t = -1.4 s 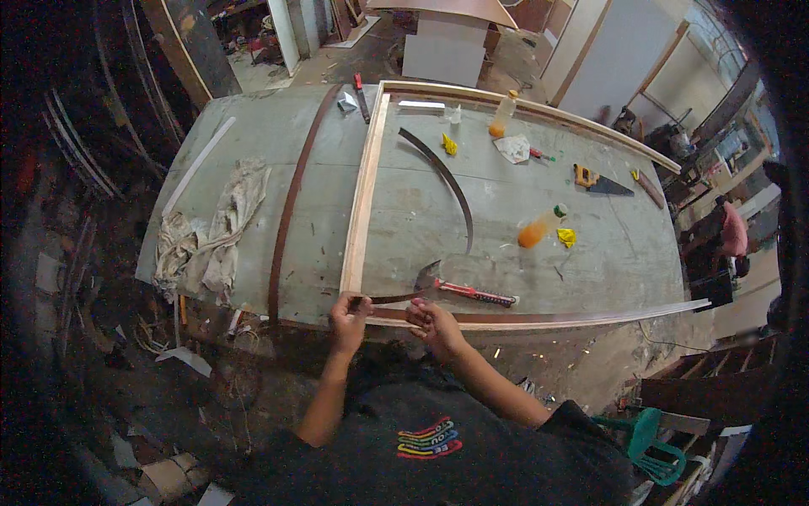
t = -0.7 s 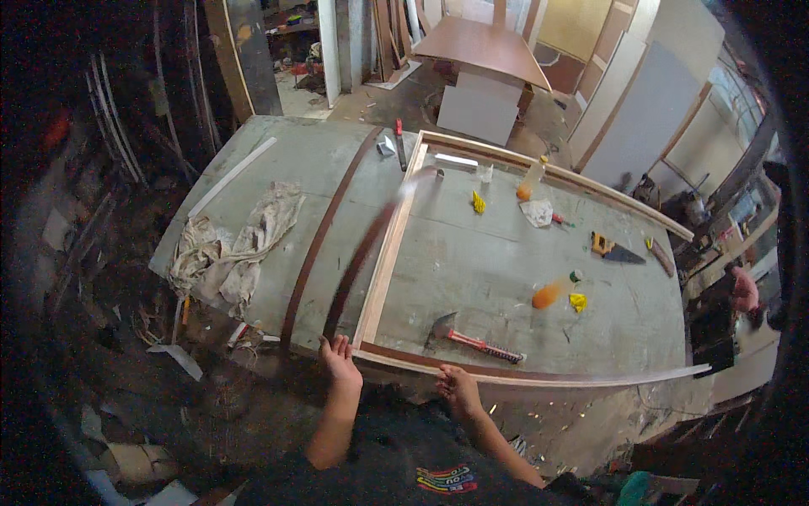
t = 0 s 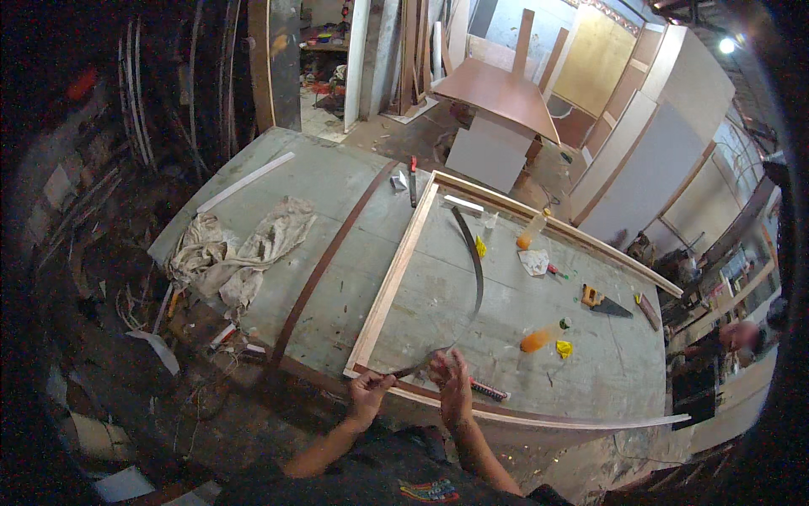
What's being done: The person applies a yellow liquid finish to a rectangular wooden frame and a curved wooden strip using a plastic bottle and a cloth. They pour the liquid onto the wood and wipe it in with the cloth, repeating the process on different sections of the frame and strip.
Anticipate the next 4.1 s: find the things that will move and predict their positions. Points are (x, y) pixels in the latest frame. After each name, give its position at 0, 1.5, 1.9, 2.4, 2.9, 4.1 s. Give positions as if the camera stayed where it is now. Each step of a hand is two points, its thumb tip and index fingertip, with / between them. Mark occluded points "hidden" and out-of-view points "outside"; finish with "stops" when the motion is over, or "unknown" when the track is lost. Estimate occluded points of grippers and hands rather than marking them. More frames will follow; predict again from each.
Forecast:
dark curved edging strip: (479, 299) (465, 310) (503, 314) (513, 304) (510, 301) (498, 282)
left hand: (392, 378)/(389, 384) (414, 409)/(410, 408) (406, 395)/(404, 396) (403, 385)/(400, 383) (432, 324)/(425, 315) (442, 303)/(427, 283)
right hand: (455, 365)/(448, 351) (444, 364)/(436, 367) (464, 358)/(454, 359) (494, 382)/(509, 376) (490, 386)/(506, 379) (519, 236)/(531, 229)

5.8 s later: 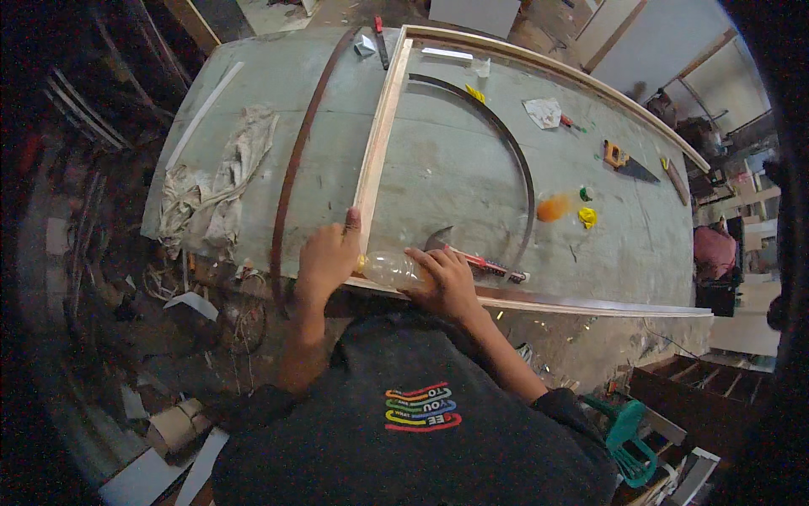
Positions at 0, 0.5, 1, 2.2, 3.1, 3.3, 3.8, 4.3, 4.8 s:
plastic bottle of yellow liquid with yellow neck: (398, 269) (478, 215) (449, 55) (436, 44) (413, 62) (418, 58) (427, 58) (434, 52) (433, 54)
yellow bottle cap: (358, 263) hidden hidden (330, 141) hidden hidden hidden hidden hidden
left hand: (354, 209)/(347, 249) (315, 163)/(319, 172) (333, 157)/(328, 156) (334, 163)/(324, 162) (367, 74)/(361, 65) (385, 63)/(383, 48) (406, 64)/(401, 52) (411, 71)/(397, 57) (355, 133)/(350, 134)
right hand: (409, 291)/(412, 251) (471, 245)/(493, 212) (455, 71)/(468, 59) (446, 35)/(460, 42) (418, 61)/(436, 63) (425, 59)/(441, 61) (432, 59)/(448, 63) (439, 53)/(451, 57) (438, 54)/(452, 59)

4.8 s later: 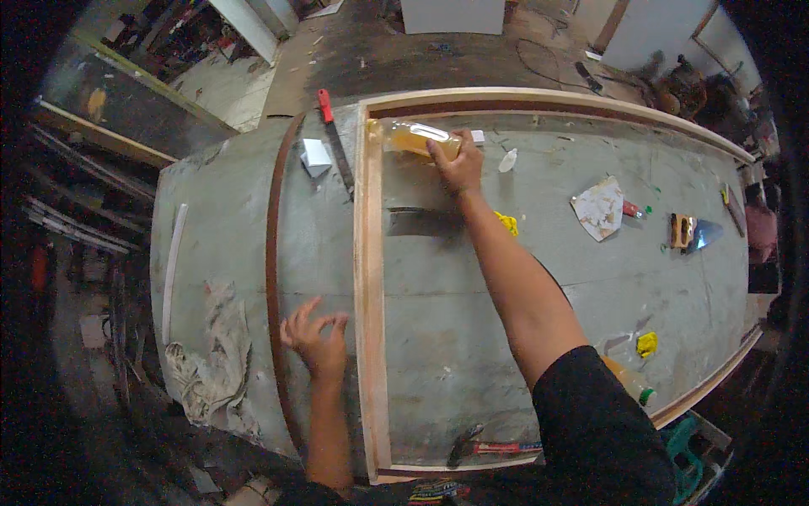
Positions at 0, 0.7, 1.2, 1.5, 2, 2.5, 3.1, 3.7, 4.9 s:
plastic bottle of yellow liquid with yellow neck: (420, 139) (419, 110) (412, 108) (412, 104) (406, 100) (408, 105) (414, 191) (419, 281) (439, 429)
left hand: (340, 318)/(334, 321) (334, 353)/(308, 338) (334, 351)/(303, 341) (335, 353)/(308, 343) (333, 353)/(305, 340) (345, 351)/(308, 335) (342, 351)/(308, 335) (339, 350)/(307, 333) (340, 338)/(308, 324)
right hand: (428, 142)/(450, 136) (422, 108)/(448, 91) (407, 102)/(435, 85) (404, 98)/(430, 80) (398, 96)/(419, 75) (401, 97)/(428, 80) (419, 191)/(447, 176) (427, 295)/(453, 278) (465, 443)/(471, 423)

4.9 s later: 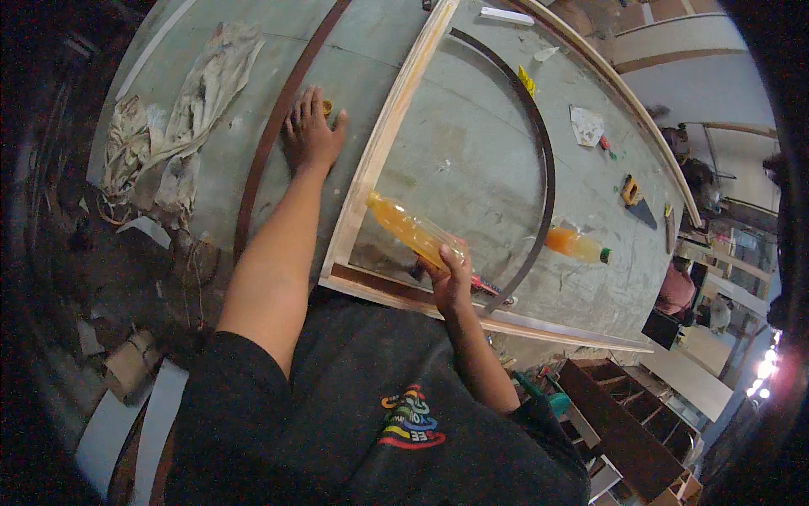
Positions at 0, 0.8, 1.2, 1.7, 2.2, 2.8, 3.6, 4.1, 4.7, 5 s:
plastic bottle of yellow liquid with yellow neck: (415, 231) (403, 258) (409, 274) (401, 266) (400, 264) (420, 286) (398, 234) (492, 185) (476, 81) (361, 49)
right hand: (444, 248)/(444, 237) (433, 267)/(436, 250) (449, 287)/(449, 263) (431, 276)/(436, 256) (439, 267)/(435, 246) (480, 286)/(467, 251) (438, 234)/(436, 217) (532, 214)/(510, 186) (456, 132)/(459, 104) (342, 74)/(367, 56)

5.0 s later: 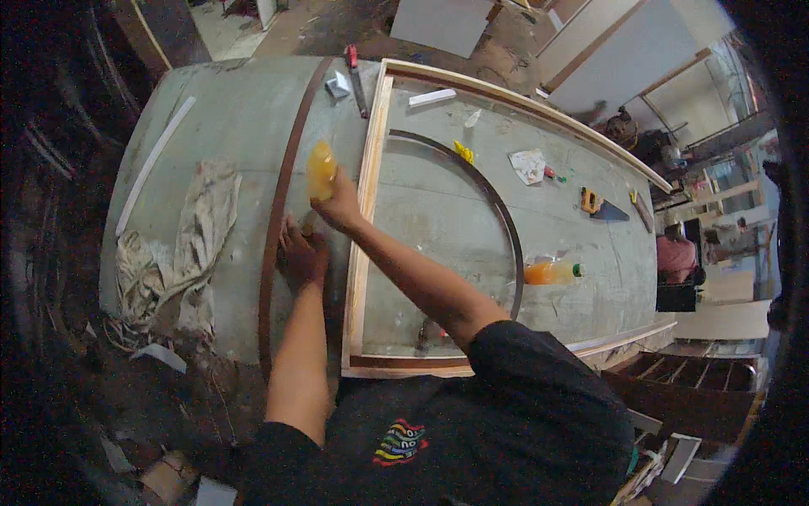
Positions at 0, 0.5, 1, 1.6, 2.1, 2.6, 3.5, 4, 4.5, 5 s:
stained flat spreader card: (527, 166) (527, 166) (527, 166) (529, 162) (436, 129) (400, 109) (394, 146) (388, 215) (384, 285) (381, 334)
right hand: (313, 196)/(329, 176) (338, 213)/(362, 172) (487, 186)/(496, 182) (524, 165)/(542, 175) (447, 146)/(437, 127) (416, 119)/(400, 107) (409, 162)/(389, 150) (404, 235)/(383, 218) (398, 307)/(377, 285) (390, 356)/(371, 339)

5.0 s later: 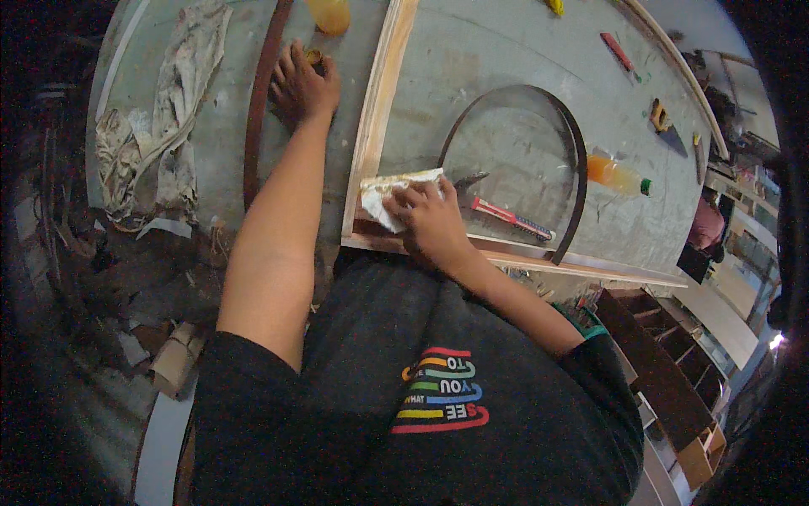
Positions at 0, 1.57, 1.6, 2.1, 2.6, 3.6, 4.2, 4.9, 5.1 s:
dark curved edging strip: (556, 101) (556, 101) (556, 101) (580, 161) (647, 151) (578, 73) stops
stained flat spreader card: (398, 197) (477, 184) (483, 186) (546, 211) (573, 221) (455, 147) (399, 189) (402, 141) (398, 196)
left hand: (327, 55)/(295, 40) (338, 73)/(310, 45) (350, 88)/(326, 58) (456, 140)/(463, 125) (555, 96)/(567, 87) (289, 150)/(277, 134) (332, 135)/(322, 128) stops
right hand: (406, 226)/(385, 201) (486, 202)/(483, 186) (492, 205)/(490, 189) (538, 237)/(547, 223) (560, 237)/(564, 218) (470, 171)/(458, 151) (402, 216)/(389, 186) (424, 159)/(399, 142) (410, 207)/(385, 190)

